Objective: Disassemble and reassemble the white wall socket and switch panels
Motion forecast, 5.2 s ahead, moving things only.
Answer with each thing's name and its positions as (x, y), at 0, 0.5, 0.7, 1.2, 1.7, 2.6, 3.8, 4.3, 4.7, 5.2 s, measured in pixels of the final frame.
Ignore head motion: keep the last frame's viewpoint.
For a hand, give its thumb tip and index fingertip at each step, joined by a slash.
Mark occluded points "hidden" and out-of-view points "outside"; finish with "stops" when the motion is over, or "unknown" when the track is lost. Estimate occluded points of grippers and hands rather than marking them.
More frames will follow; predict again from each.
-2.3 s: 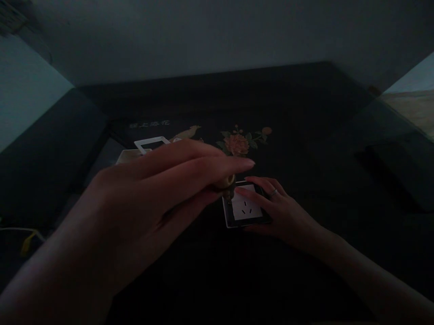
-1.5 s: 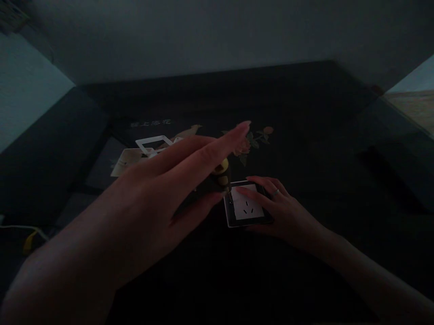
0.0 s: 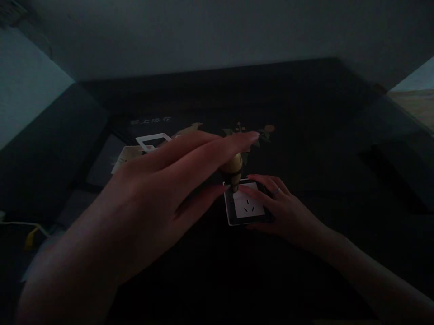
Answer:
yellow and black screwdriver: (233, 170) (234, 168) (212, 157) (199, 156) (200, 159) (208, 164) (228, 159) (228, 161) (233, 163) (237, 173)
five-hole socket panel with dark backing: (248, 201) (249, 202) (248, 201) (237, 206) (237, 206) (237, 206) (247, 200) stops
left hand: (224, 179)/(251, 143) (241, 179)/(248, 153) (225, 170)/(229, 145) (204, 174)/(209, 151) (204, 180)/(206, 157) (212, 186)/(212, 167) (239, 170)/(245, 149) (238, 171)/(247, 148) (240, 173)/(256, 142) (247, 183)/(250, 159)
right hand: (250, 220)/(237, 187) (249, 221)/(238, 188) (249, 219)/(239, 187) (241, 199)/(239, 201) (240, 196)/(240, 203) (238, 196)/(237, 203) (250, 220)/(242, 185) stops

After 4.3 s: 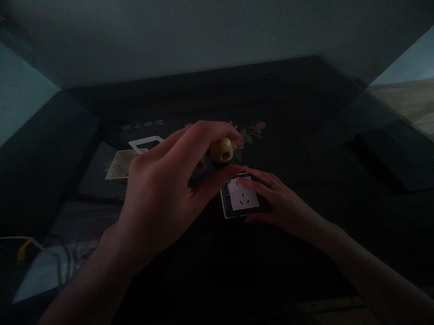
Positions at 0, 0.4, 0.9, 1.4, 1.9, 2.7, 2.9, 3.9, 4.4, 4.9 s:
yellow and black screwdriver: (221, 154) (224, 156) hidden hidden hidden (220, 169) hidden (213, 170) (151, 161) (110, 188)
left hand: (231, 164)/(237, 140) (233, 166)/(245, 134) (239, 174)/(241, 150) (236, 173)/(240, 151) (227, 165)/(249, 134) (235, 176)/(239, 151) (230, 180)/(251, 134) (227, 174)/(243, 140) (160, 144)/(159, 121) (127, 188)/(127, 177)
right hand: (248, 215)/(237, 180) (247, 214)/(236, 181) (247, 214)/(237, 182) (247, 214)/(238, 181) (247, 214)/(238, 180) (247, 214)/(238, 181) (246, 216)/(235, 182) (246, 212)/(235, 184) (245, 209)/(235, 182) (244, 199)/(234, 179)

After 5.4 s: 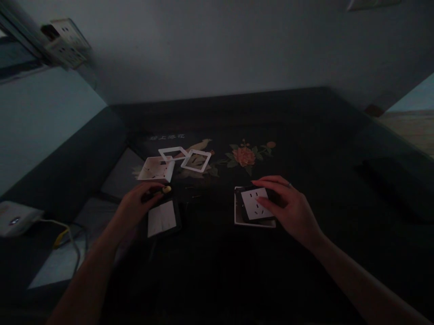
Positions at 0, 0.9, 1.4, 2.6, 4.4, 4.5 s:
five-hole socket panel with dark backing: (256, 204) (264, 215) (259, 217) (263, 218) (200, 160) (202, 153)
left hand: (165, 192)/(163, 188) (245, 216)/(247, 205) (240, 223)/(235, 204) (173, 184)/(174, 185) (193, 207)/(196, 207) (192, 207)/(198, 205)
right hand: (258, 196)/(252, 184) (269, 205)/(267, 192) (264, 207)/(261, 196) (265, 200)/(265, 195) (194, 148)/(196, 143) (198, 142)/(200, 137)

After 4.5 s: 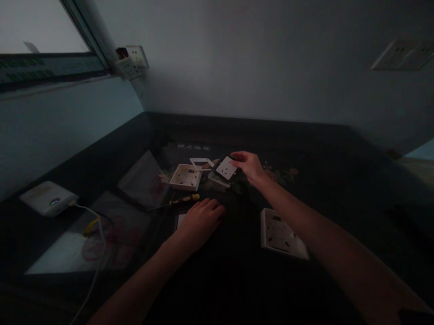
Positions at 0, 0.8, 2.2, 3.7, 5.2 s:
five-hole socket panel with dark backing: (227, 168) (213, 181) (216, 177) stops
white square mounting box: (281, 235) (281, 235) (244, 207) (231, 199) (231, 199)
right hand: (227, 158)/(228, 153) (218, 183)/(212, 184) (250, 223)/(244, 200) (258, 270)/(258, 263) (259, 277)/(253, 262)

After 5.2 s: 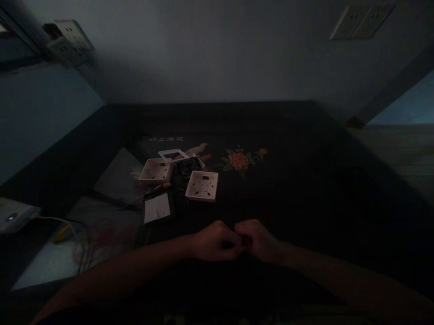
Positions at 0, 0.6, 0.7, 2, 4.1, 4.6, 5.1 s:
left hand: (239, 253)/(231, 259) (241, 253)/(233, 258) (240, 253)/(233, 258) (240, 253)/(235, 258) (240, 242)/(241, 231) stops

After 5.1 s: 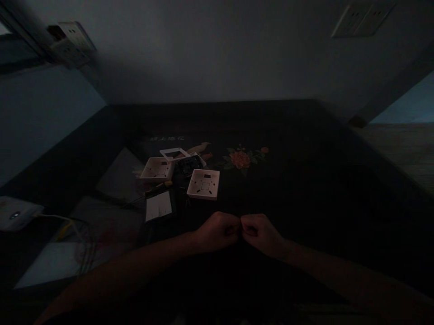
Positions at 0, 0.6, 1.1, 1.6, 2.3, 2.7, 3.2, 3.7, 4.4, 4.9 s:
five-hole socket panel with dark backing: (189, 166) (189, 166) (189, 166) (189, 167) (188, 168) (198, 169) (218, 172) (241, 177) (251, 178) (255, 180)
white square mounting box: (203, 184) (203, 184) (203, 184) (211, 179) (214, 181) (226, 184) (250, 190) (281, 199) (291, 204) (280, 205)
white square mounting box: (157, 170) (157, 170) (157, 170) (157, 171) (157, 171) (169, 172) (188, 170) (209, 169) (221, 171) (221, 171)
white square trim frame: (174, 153) (174, 153) (174, 153) (177, 153) (177, 152) (187, 152) (205, 154) (227, 154) (239, 155) (245, 157)
white square trim frame: (199, 162) (199, 162) (199, 162) (199, 161) (200, 160) (204, 156) (218, 161) (233, 169) (242, 172) (242, 172)
white switch panel with dark border: (159, 206) (159, 206) (159, 206) (159, 206) (160, 207) (176, 210) (189, 221) (212, 225) (228, 223) (227, 222)
left hand: (242, 240)/(244, 230) (244, 239)/(243, 232) (213, 202)/(210, 201) (171, 173)/(175, 157) (168, 175)/(171, 161) (179, 177)/(181, 162) (196, 178)/(199, 163) (219, 176)/(221, 161) (233, 178)/(232, 162) (235, 176)/(235, 161)

